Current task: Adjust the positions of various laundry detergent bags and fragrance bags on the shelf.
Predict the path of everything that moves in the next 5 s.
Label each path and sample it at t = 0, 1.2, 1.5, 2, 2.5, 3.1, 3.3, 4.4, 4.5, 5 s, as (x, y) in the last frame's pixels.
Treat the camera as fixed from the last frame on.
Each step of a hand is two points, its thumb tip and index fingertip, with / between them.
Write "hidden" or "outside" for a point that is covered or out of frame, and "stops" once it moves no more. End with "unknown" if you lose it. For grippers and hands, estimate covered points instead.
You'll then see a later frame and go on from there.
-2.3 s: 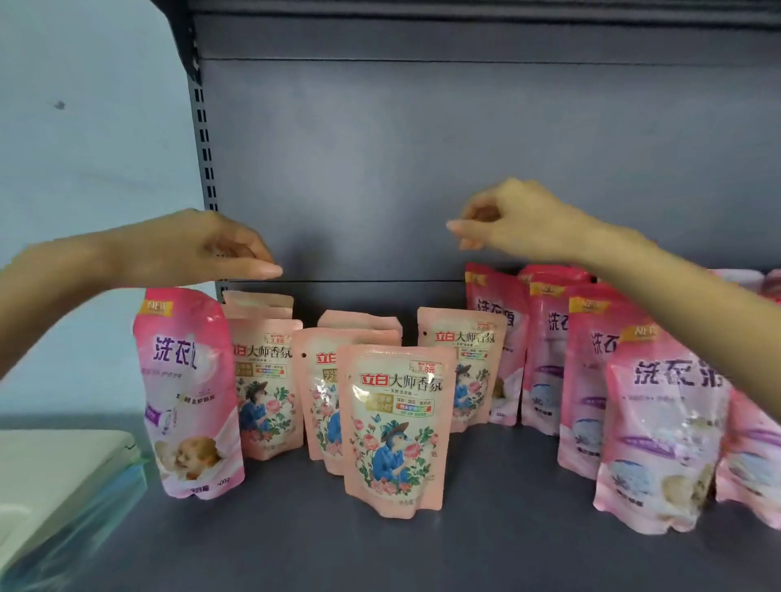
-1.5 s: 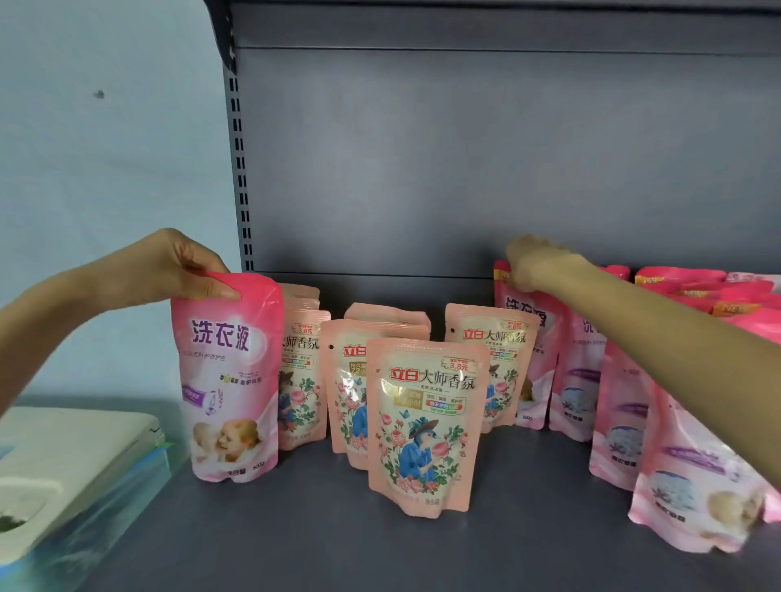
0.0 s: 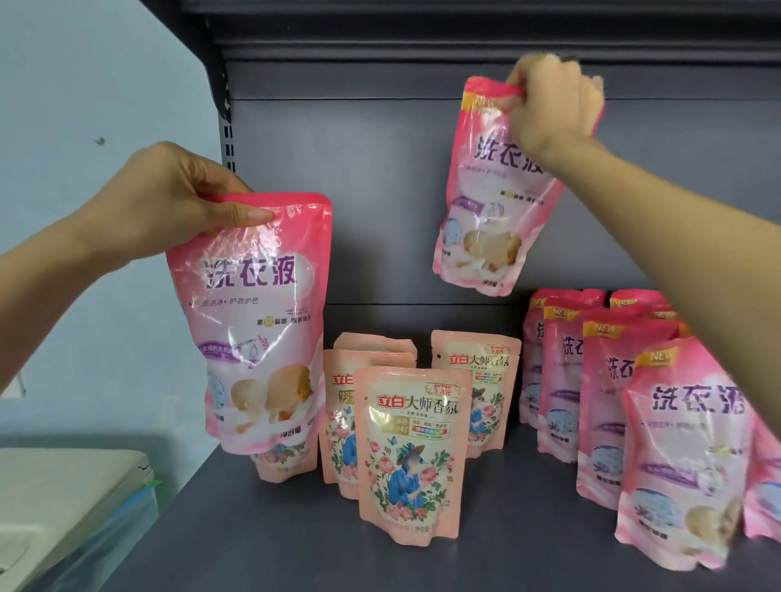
bright pink laundry detergent bag: (259, 320) (411, 347) (650, 368) outside outside outside outside (766, 476) (764, 476) (707, 444)
bright pink laundry detergent bag: (506, 189) (652, 320) (777, 328) outside outside outside outside outside outside outside
left hand: (273, 214)/(268, 211) (441, 148)/(425, 140) (629, 150)/(637, 142) outside outside/(761, 343) (769, 375)/(747, 344) outside/(762, 368) outside/(770, 450) outside/(766, 452) (757, 500)/(709, 419)
right hand: (505, 90)/(512, 82) (633, 140)/(641, 142) (743, 148)/(751, 157) outside outside outside outside outside outside (765, 493)/outside

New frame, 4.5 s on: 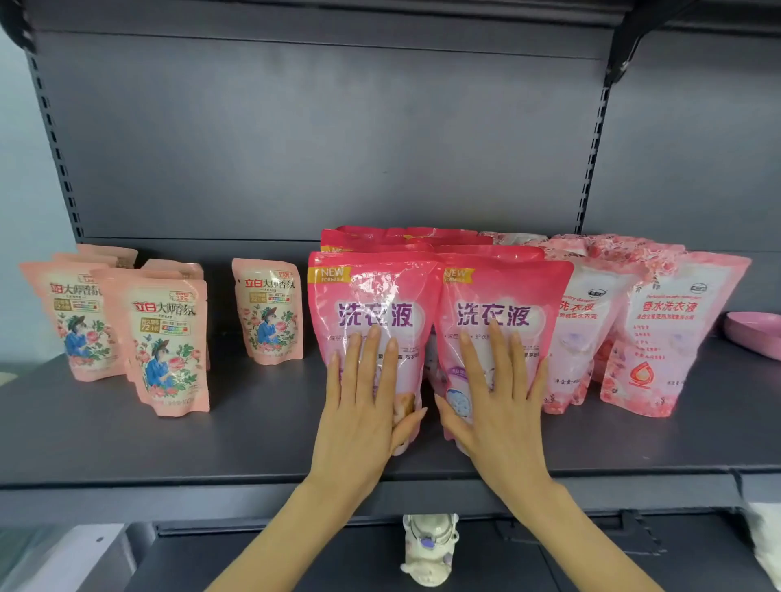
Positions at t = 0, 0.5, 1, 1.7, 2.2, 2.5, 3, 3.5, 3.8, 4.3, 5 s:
bright pink laundry detergent bag: (495, 348) (482, 333) (489, 342) stops
pale pink perfumed detergent bag: (581, 336) (581, 336) (581, 336) (581, 336) (553, 330) (556, 328) (559, 324) (582, 326) stops
left hand: (421, 397)/(387, 334) (417, 376)/(385, 317) (408, 386)/(380, 327) (599, 418)/(593, 352) (579, 396)/(570, 316) (590, 369)/(577, 315) (595, 359)/(571, 313) (617, 391)/(582, 341) (635, 385)/(573, 339) (466, 325)/(406, 272) (227, 304)/(197, 247)
right hand: (440, 387)/(469, 326) (434, 373)/(458, 316) (446, 382)/(473, 323) (607, 369)/(640, 320) (625, 364)/(636, 309) (612, 369)/(620, 313) (614, 359)/(615, 318) (660, 383)/(648, 352) (676, 378)/(650, 340) (587, 314)/(575, 262) (404, 292)/(419, 218)

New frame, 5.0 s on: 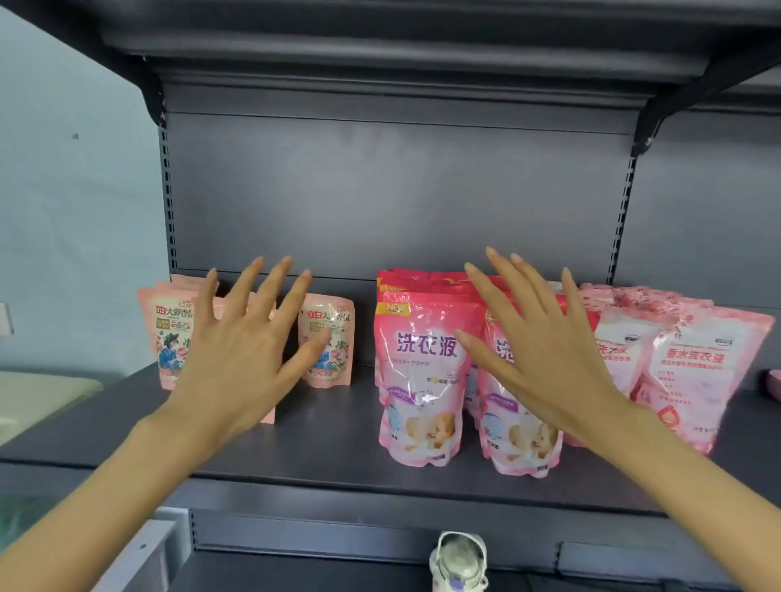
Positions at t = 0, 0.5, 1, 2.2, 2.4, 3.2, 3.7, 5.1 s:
small peach fragrance bag: (326, 341) (326, 341) (326, 341) (318, 329) (320, 328) (328, 321) (312, 319) (300, 284)
small peach fragrance bag: (252, 299) (252, 299) (252, 299) (249, 301) (246, 299) (250, 300) (247, 302) (299, 310)
left hand: (322, 331)/(297, 285) (240, 317)/(218, 276) (139, 303)/(139, 271) (247, 304)/(246, 306) (243, 302)/(240, 302) (255, 291)/(247, 289) (249, 297)/(247, 296) (291, 297)/(296, 297)
right hand: (460, 329)/(471, 271) (372, 311)/(389, 269) (278, 292)/(312, 252) (313, 302)/(318, 301) (320, 313)/(321, 308) (332, 290)/(332, 290) (314, 290)/(315, 288) (324, 298)/(324, 294)

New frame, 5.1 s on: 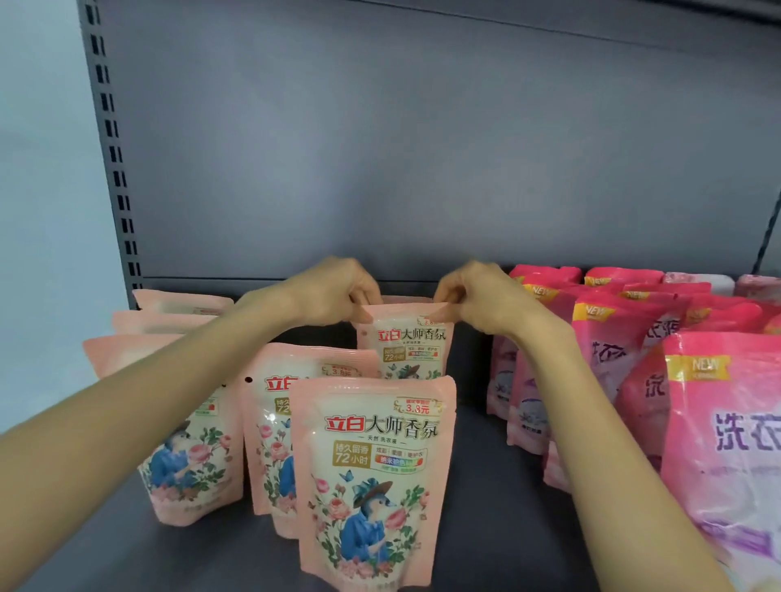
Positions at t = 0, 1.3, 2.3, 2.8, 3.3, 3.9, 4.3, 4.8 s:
small peach fragrance bag: (405, 348) (400, 310) stops
small peach fragrance bag: (371, 483) (371, 483) (446, 410) (406, 378) (409, 386) (403, 385) (399, 327) (399, 327)
small peach fragrance bag: (283, 437) (283, 437) (305, 435) (309, 433) (304, 432) (306, 431) (307, 432) (314, 435)
left hand: (371, 321)/(380, 320) (300, 319)/(302, 337) (300, 356)/(307, 365) (308, 355)/(312, 363) (299, 356)/(307, 364) (292, 361)/(301, 367) (284, 361)/(287, 365) (285, 359)/(287, 360)
right hand: (427, 318)/(434, 314) (364, 302)/(367, 311) (444, 342)/(458, 343) (410, 322)/(422, 317) (426, 337)/(429, 328) (424, 337)/(433, 332) (375, 270)/(381, 288) (353, 380)/(360, 375)

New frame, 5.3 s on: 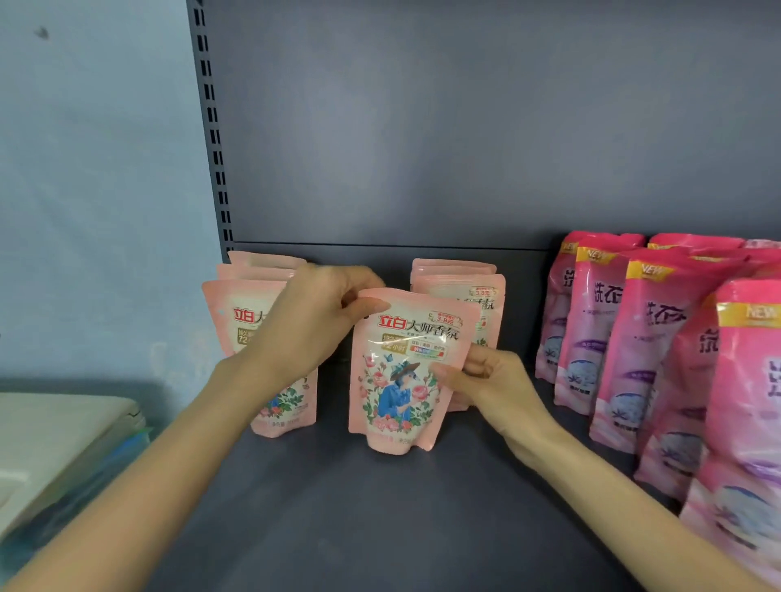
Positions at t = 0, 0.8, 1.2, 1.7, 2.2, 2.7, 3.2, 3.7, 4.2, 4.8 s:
small peach fragrance bag: (408, 370) (468, 365) (470, 358) (457, 350) stops
small peach fragrance bag: (259, 348) (259, 348) (259, 348) (259, 348) (259, 348) (259, 348) (267, 359) (320, 398) (433, 407) (494, 393)
left hand: (383, 298)/(389, 293) (432, 387)/(437, 375) (430, 385)/(430, 371) (419, 441)/(401, 380) (238, 466)/(219, 423) (201, 326)/(188, 275) (226, 299)/(221, 305) (275, 321)/(269, 321) (414, 419)/(420, 382) (477, 409)/(472, 371)
right hand: (432, 365)/(427, 349) (485, 387)/(482, 378) (490, 385)/(493, 380) (490, 436)/(502, 378) (410, 449)/(443, 397) (317, 338)/(337, 267) (291, 303)/(296, 292) (356, 312)/(362, 302) (481, 361)/(498, 352) (500, 452)/(512, 417)

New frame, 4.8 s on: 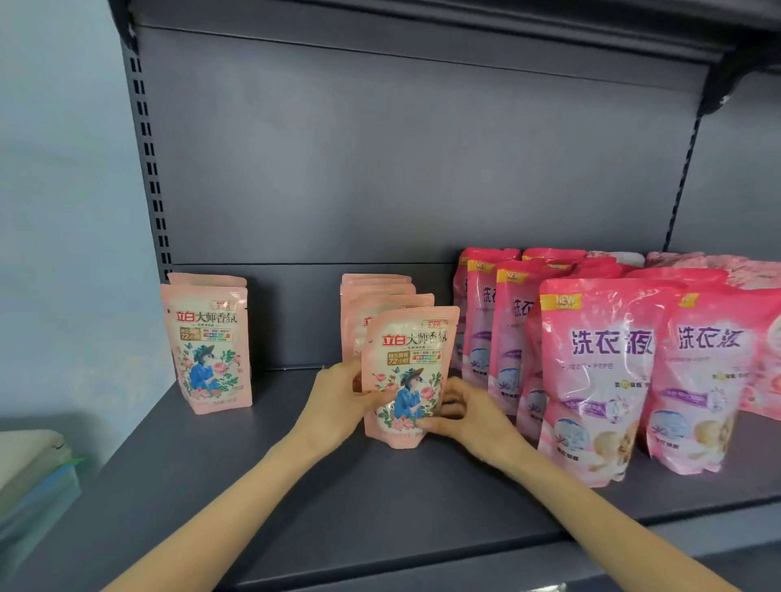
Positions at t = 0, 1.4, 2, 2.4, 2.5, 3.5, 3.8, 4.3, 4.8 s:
small peach fragrance bag: (209, 348) (209, 348) (209, 348) (209, 348) (209, 345) (212, 394) (258, 392) (373, 395) (410, 390)
left hand: (394, 390)/(391, 361) (287, 430)/(258, 433) (123, 446)/(103, 452) (169, 345)/(147, 308) (172, 325)/(153, 280) (153, 322)/(134, 328) (201, 331)/(179, 342) (339, 339)/(322, 343) (379, 334)/(365, 329)
right hand: (414, 422)/(423, 394) (429, 453)/(439, 386) (256, 433)/(292, 393) (219, 353)/(228, 284) (217, 337)/(230, 271) (229, 315)/(240, 317) (291, 319)/(294, 325) (412, 329)/(416, 328) (446, 322)/(445, 319)

